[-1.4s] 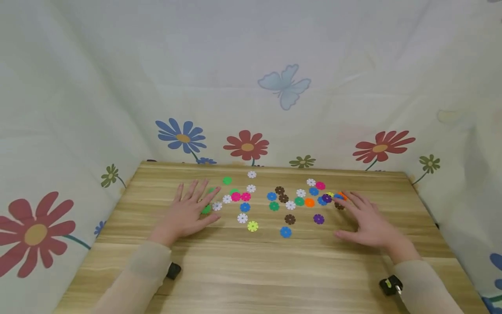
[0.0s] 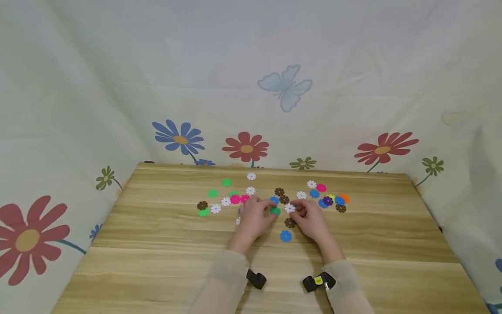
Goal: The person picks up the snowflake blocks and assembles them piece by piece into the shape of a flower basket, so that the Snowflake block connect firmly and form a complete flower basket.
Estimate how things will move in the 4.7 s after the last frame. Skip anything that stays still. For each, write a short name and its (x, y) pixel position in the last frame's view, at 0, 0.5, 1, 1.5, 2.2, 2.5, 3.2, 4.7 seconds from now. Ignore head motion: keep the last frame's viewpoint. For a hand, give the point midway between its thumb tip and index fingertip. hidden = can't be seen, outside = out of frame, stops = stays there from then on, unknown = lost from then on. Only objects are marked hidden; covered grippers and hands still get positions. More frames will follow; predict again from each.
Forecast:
dark green snowflake block: (275, 210) (272, 211) (273, 209) (277, 204) (282, 207) (287, 204) (290, 200) (283, 202)

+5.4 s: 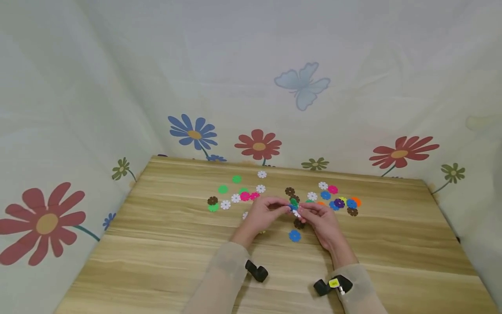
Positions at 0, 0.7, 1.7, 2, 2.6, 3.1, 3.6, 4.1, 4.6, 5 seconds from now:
pink snowflake block: (245, 196) (245, 196) (276, 199) (285, 203) (287, 205) (288, 206) (289, 204) stops
white snowflake block: (235, 198) (235, 198) (235, 198) (235, 198) (235, 198) (235, 198) (235, 198) (235, 198) (238, 197) (256, 191)
left hand: (285, 205) (240, 193) (270, 198) (280, 202) (281, 205) (282, 207) (248, 194) (233, 194) (234, 195) (249, 189)

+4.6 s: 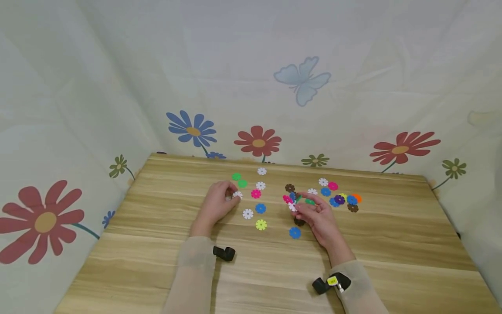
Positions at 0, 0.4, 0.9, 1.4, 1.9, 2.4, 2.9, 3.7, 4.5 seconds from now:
white snowflake block: (238, 194) (256, 188) (281, 201) (285, 202) (286, 203) (288, 205) (288, 202) (289, 197) (286, 200)
blue snowflake block: (260, 208) (260, 208) (260, 208) (260, 208) (260, 208) (260, 208) (260, 208) (261, 208) (276, 202)
left hand: (234, 193) (249, 186) (275, 200) (278, 202) (280, 203) (281, 205) (262, 197) (257, 206) (270, 201)

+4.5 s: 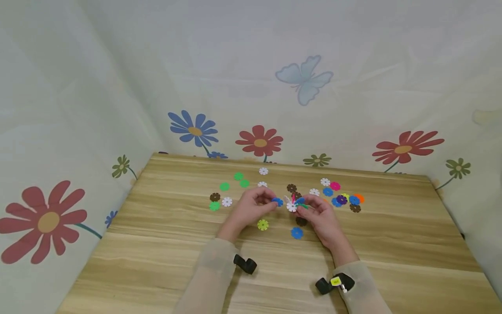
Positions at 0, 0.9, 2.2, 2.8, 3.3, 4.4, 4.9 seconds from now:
dark green snowflake block: (304, 206) (304, 205) (299, 206) (296, 205) (297, 205) (294, 208) (293, 208)
white snowflake block: (250, 214) (250, 214) (250, 214) (250, 214) (251, 209) (277, 199) (277, 200)
left hand: (271, 200) (277, 202) (258, 197) (246, 208) (248, 207) (269, 198) (271, 200)

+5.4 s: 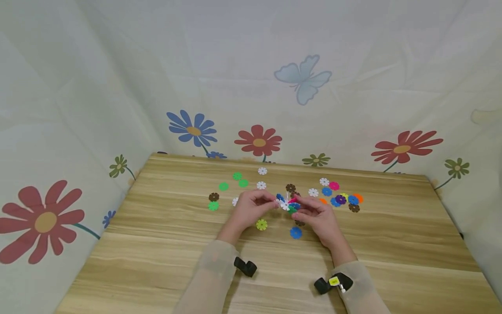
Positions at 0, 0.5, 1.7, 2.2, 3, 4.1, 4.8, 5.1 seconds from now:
blue snowflake block: (280, 197) (280, 196) (287, 195) (286, 195) (292, 191) stops
white snowflake block: (278, 202) (277, 199) (281, 199) (281, 198) (286, 193) stops
white snowflake block: (235, 201) (235, 201) (238, 203) (241, 201) (279, 197) (284, 201) stops
left hand: (273, 201) (271, 199) (233, 196) (237, 199) (273, 196) (279, 201) stops

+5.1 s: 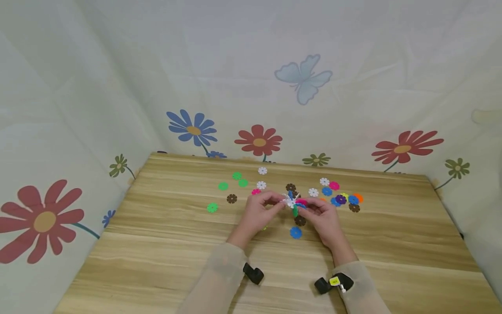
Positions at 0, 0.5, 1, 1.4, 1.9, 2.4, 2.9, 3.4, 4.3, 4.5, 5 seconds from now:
white snowflake block: (285, 201) (282, 200) (247, 209) stops
brown snowflake block: (231, 198) (231, 198) (231, 198) (232, 197) (280, 197) (283, 200) (284, 201) (283, 203) (283, 201) (285, 200) (286, 195)
left hand: (281, 201) (276, 199) (236, 194) (231, 195) (275, 196) (279, 199) (279, 202) (277, 203) (279, 200) (279, 200) (248, 191)

